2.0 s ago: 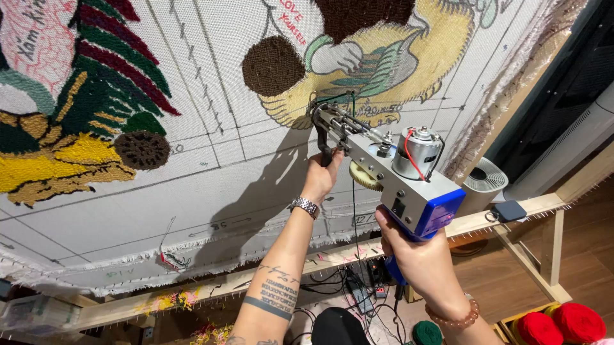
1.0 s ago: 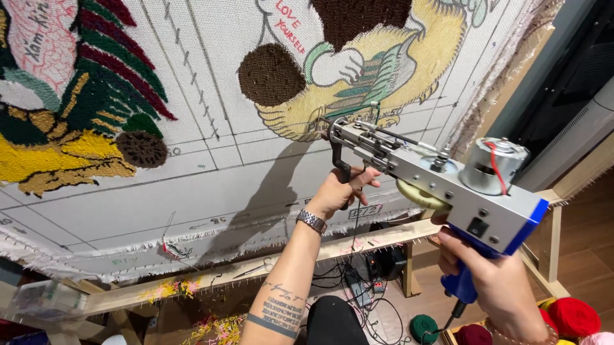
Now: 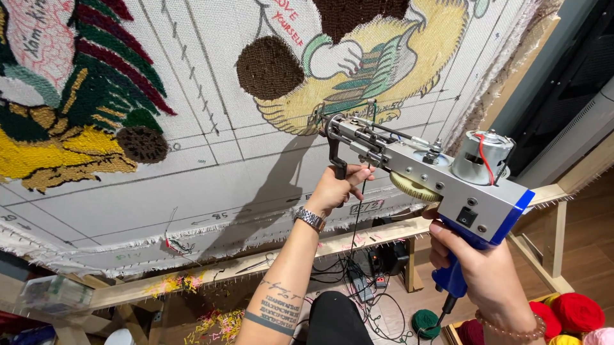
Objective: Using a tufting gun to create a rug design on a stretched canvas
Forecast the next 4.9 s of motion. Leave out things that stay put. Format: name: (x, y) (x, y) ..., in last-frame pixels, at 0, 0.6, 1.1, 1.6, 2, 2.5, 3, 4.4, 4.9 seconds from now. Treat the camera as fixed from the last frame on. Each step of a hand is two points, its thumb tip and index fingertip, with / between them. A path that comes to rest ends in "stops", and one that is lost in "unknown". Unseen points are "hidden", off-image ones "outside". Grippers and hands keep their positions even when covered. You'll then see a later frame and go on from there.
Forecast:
silver and blue tufting gun: (439, 186) (406, 169) (383, 162) (397, 165) (451, 188) (476, 192) (449, 188) (384, 160) (396, 163)
dark green yarn strand: (361, 206) (352, 194) (341, 187) (330, 190) (375, 203) (381, 204) (369, 206) (344, 184) (355, 188)
left hand: (369, 170)/(373, 171) (360, 158)/(358, 154) (345, 144)/(344, 142) (356, 149)/(357, 146) (374, 170)/(378, 173) (388, 175)/(393, 174) (379, 178)/(380, 182) (345, 142)/(344, 138) (355, 147)/(354, 143)
right hand: (432, 229)/(433, 226) (395, 212)/(396, 206) (364, 196)/(366, 194) (382, 201)/(386, 206) (442, 230)/(448, 224) (465, 235)/(471, 222) (442, 232)/(444, 221) (366, 198)/(373, 187) (381, 202)/(384, 207)

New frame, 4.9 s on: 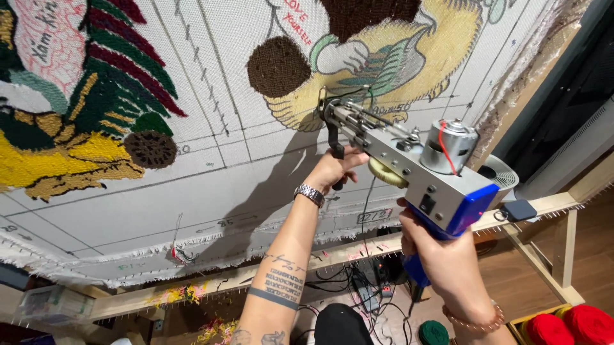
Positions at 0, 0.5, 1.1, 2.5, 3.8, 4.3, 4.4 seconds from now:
silver and blue tufting gun: (414, 175) (484, 200) (470, 206) (403, 167) (515, 205) (465, 198) (461, 197)
dark green yarn strand: (368, 199) (388, 214) (387, 220) (370, 193) (404, 226) (366, 217) (365, 217)
left hand: (369, 157)/(366, 152) (398, 184)/(400, 186) (398, 192)/(398, 188) (363, 150)/(360, 147) (417, 196)/(417, 191) (372, 185)/(364, 181) (373, 180)/(364, 180)
right hand: (402, 218)/(404, 223) (474, 248)/(477, 251) (464, 257)/(469, 254) (391, 204)/(391, 205) (517, 259)/(522, 244) (474, 235)/(464, 231) (473, 232)/(466, 229)

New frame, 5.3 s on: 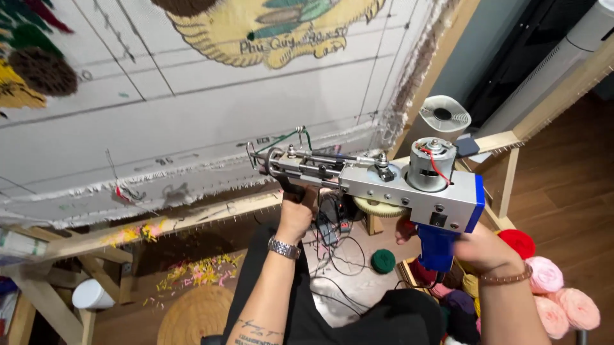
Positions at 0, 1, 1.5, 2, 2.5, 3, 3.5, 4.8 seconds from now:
silver and blue tufting gun: (398, 192) (275, 175) (299, 179) (317, 181) (346, 176) (355, 185) (354, 174) (357, 119)
dark green yarn strand: (319, 225) (398, 247) (394, 222) (386, 171) (168, 118) stops
left hand: (320, 185)/(317, 188) (226, 179)/(227, 189) (252, 187)/(252, 190) (264, 190)/(269, 192) (278, 188)/(285, 185) (295, 181)/(295, 180) (291, 171)/(293, 172) (283, 105)/(275, 111)
right hand: (418, 237)/(403, 229) (462, 281)/(470, 284) unknown

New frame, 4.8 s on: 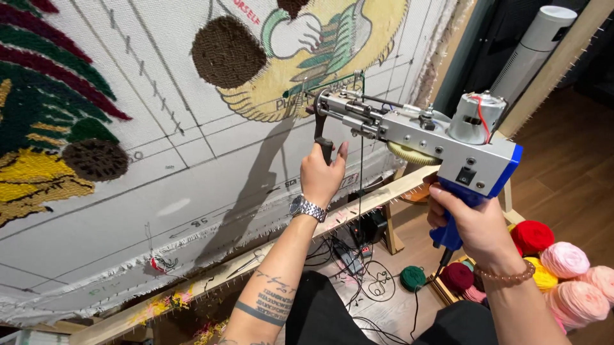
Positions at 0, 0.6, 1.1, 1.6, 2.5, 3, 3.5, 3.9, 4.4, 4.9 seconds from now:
silver and blue tufting gun: (432, 148) (413, 148) (401, 144) (357, 148) (411, 165) (407, 163) (409, 161) (415, 158) (414, 155) (410, 151)
dark green yarn strand: (361, 182) (361, 182) (361, 182) (361, 182) (333, 181) (337, 182) (334, 175) (338, 175) (336, 173) (333, 174)
left hand: (346, 146)/(333, 153) (332, 149)/(321, 158) (319, 141)/(312, 152) (291, 129)/(288, 142) (344, 152)/(336, 146) (345, 151)/(338, 147) (343, 148)/(338, 146) (344, 149)/(340, 149) (342, 151)/(340, 152) (341, 147)/(339, 146)
right hand: (432, 189)/(434, 188) (413, 190)/(414, 189) (396, 186)/(398, 187) (344, 186)/(353, 184) (403, 208)/(407, 206) (401, 203)/(404, 199) (404, 202)/(409, 201) (410, 199)/(413, 200) (409, 195)/(413, 198) (404, 193)/(406, 183)

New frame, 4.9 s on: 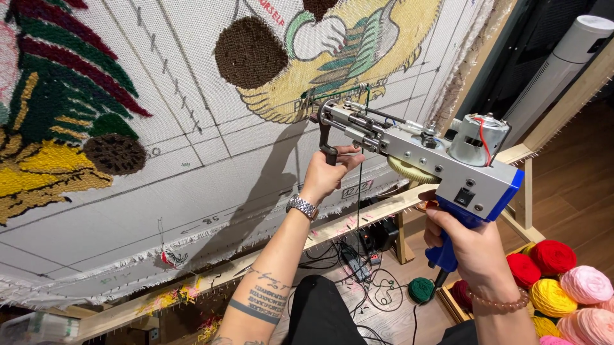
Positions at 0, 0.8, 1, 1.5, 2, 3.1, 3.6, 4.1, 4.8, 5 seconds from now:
silver and blue tufting gun: (436, 166) (391, 159) (379, 160) (372, 150) (380, 144) (443, 173) (428, 166) (384, 144) (379, 142) (394, 145)
dark green yarn strand: (360, 192) (343, 181) (336, 181) (340, 174) (331, 171) (370, 195) (355, 189) (338, 177) (334, 171) (329, 173)
left hand: (362, 156)/(360, 154) (339, 140)/(337, 141) (330, 135)/(329, 139) (326, 127)/(325, 131) (332, 124)/(330, 124) (373, 157)/(372, 163) (367, 152)/(366, 154) (342, 133)/(335, 130) (338, 126)/(336, 124) (345, 129)/(343, 132)
right hand: (428, 211)/(430, 200) (382, 199)/(388, 192) (366, 199)/(372, 196) (359, 189)/(365, 184) (368, 184)/(370, 190) (433, 218)/(439, 209) (420, 210)/(425, 206) (377, 185)/(375, 182) (367, 181)/(368, 182) (380, 186)/(387, 191)

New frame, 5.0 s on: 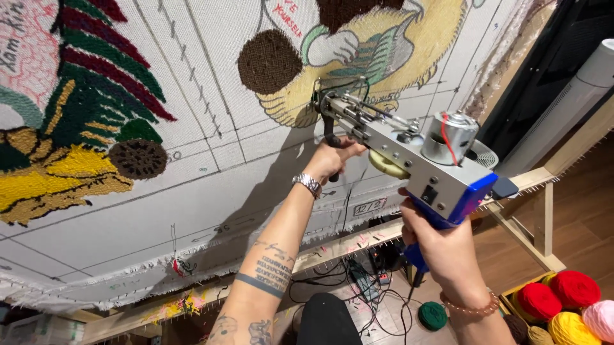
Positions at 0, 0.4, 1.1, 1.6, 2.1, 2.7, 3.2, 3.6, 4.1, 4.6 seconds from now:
silver and blue tufting gun: (416, 167) (474, 185) (466, 194) (438, 176) (398, 168) (403, 163) (474, 186) (524, 201) (529, 208) (502, 204)
dark green yarn strand: (346, 192) (365, 212) (385, 213) (370, 203) (351, 188) (340, 191) (390, 200) (416, 205) (352, 110) (355, 149)
left hand: (365, 148)/(362, 150) (393, 163)/(394, 171) (395, 180)/(376, 177) (383, 164)/(374, 169) (356, 149)/(350, 152) (360, 142)/(354, 138) (396, 163)/(396, 171) (393, 151)/(398, 155) (339, 118)/(345, 119) (357, 161)/(357, 158)
right hand: (402, 209)/(409, 216) (460, 236)/(468, 233) (459, 243)/(465, 235) (433, 226)/(439, 221) (388, 208)/(392, 203) (393, 203)/(396, 200) (458, 228)/(467, 229) (505, 250)/(519, 246) (513, 260)/(524, 261) (490, 256)/(498, 253)

